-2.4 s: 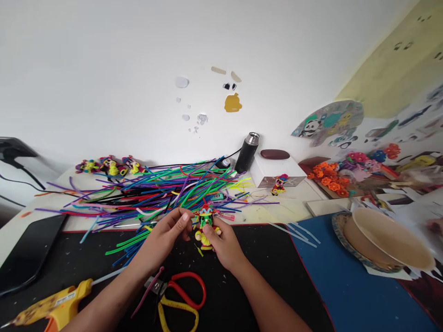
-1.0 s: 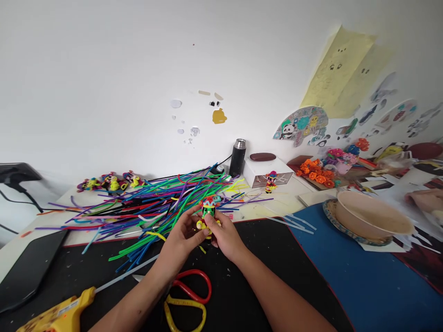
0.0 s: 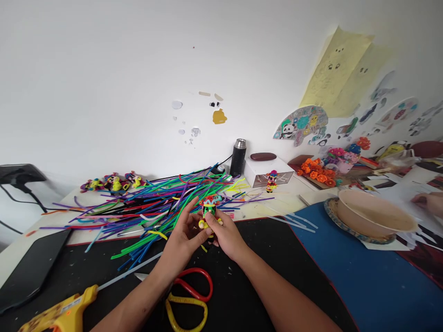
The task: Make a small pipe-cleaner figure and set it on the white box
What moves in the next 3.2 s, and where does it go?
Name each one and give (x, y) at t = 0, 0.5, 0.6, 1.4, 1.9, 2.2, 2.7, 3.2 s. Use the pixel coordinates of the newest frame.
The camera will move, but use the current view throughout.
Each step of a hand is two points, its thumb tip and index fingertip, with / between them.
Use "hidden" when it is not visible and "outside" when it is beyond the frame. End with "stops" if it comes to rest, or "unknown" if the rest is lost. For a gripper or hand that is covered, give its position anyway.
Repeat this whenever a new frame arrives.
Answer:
green and yellow pipe-cleaner figure: (209, 216) (209, 214) (209, 214) (196, 205) (197, 206) (198, 207) (205, 205) (258, 190)
left hand: (212, 226)/(199, 198) (212, 226)/(200, 199) (212, 226)/(199, 198) (198, 212)/(190, 196) (200, 216)/(188, 196) (203, 218)/(189, 198) (199, 213)/(191, 197) (199, 216)/(192, 199)
right hand: (205, 211)/(199, 215) (205, 212)/(200, 218) (206, 212)/(199, 218) (209, 208)/(207, 216) (207, 211)/(207, 213) (206, 212)/(207, 214) (213, 205)/(211, 209) (264, 193)/(262, 194)

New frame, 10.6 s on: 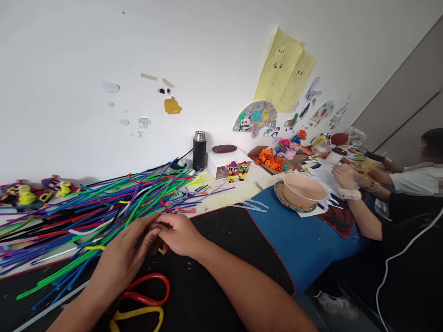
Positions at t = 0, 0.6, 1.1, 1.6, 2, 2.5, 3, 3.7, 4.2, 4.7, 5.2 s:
left hand: (157, 233)/(160, 216) (116, 218)/(129, 206) (97, 317)/(110, 303) outside outside outside outside outside unknown
right hand: (145, 227)/(141, 232) (179, 195)/(173, 206) (162, 214)/(163, 224) (156, 220)/(163, 231) (150, 233)/(156, 242) (149, 243)/(151, 250) (146, 249)/(147, 252) stops

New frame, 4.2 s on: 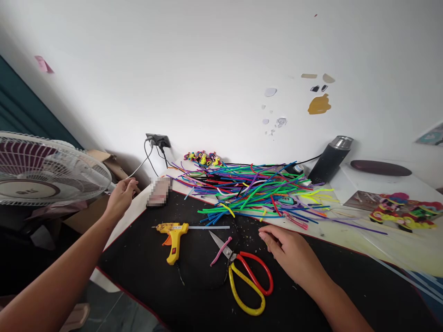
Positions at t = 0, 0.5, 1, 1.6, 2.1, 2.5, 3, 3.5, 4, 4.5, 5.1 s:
short pink pipe cleaner: (221, 251) (221, 251) (221, 251) (221, 251) (221, 251) (221, 251) (221, 251) (222, 235) (267, 220) (270, 227) (300, 215)
right hand: (261, 232)/(258, 234) (262, 233)/(258, 234) (262, 232)/(259, 235) (262, 233)/(258, 236) (262, 232)/(257, 234) (260, 233)/(257, 236) (259, 235)/(255, 236) (257, 235)/(253, 237) (272, 220)/(265, 224) (275, 220)/(268, 228) (252, 239)/(252, 239)

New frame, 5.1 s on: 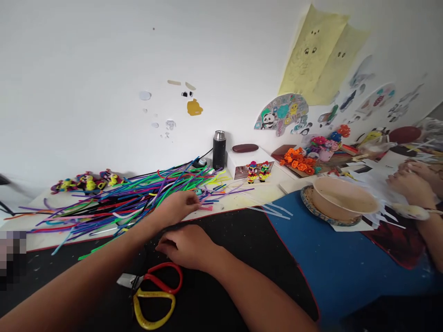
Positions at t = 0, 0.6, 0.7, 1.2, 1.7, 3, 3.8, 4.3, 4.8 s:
short pink pipe cleaner: (201, 202) (228, 203) stops
long green pipe cleaner: hidden hidden hidden hidden (160, 194) (174, 207) (172, 216) (167, 209) (165, 214)
left hand: (202, 206)/(197, 208) (197, 199)/(197, 200) (179, 196)/(179, 195) (161, 193)/(157, 200) (146, 194)/(139, 209) (156, 196)/(163, 198) (159, 203)/(160, 215) (150, 199)/(151, 207) (154, 203)/(155, 210)
right hand: (155, 249)/(159, 249) (158, 251)/(163, 248) (157, 251)/(161, 248) (159, 251)/(160, 249) (157, 237)/(157, 239) (174, 196)/(171, 206) (177, 194)/(175, 207) (177, 193)/(171, 203) (175, 196)/(173, 211)

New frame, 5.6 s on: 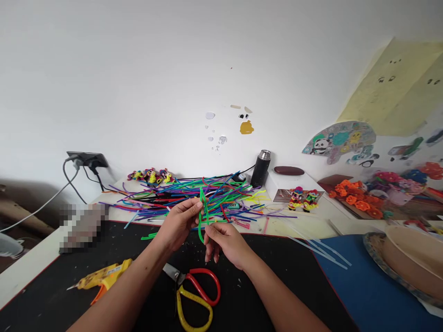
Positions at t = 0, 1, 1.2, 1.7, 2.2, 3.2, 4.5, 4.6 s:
long green pipe cleaner: (204, 221) (200, 211) stops
left hand: (205, 203)/(202, 209) (200, 201)/(194, 203) (197, 197)/(190, 202) (199, 198)/(192, 204) (200, 199)/(193, 204) (199, 199)/(198, 195) (196, 199)/(192, 199) (196, 199)/(192, 201)
right hand: (205, 225)/(204, 242) (209, 218)/(207, 230) (210, 217)/(210, 221) (207, 223)/(208, 216) (209, 220)/(207, 225) (208, 220)/(205, 227) (205, 223)/(202, 232) (205, 224)/(200, 232)

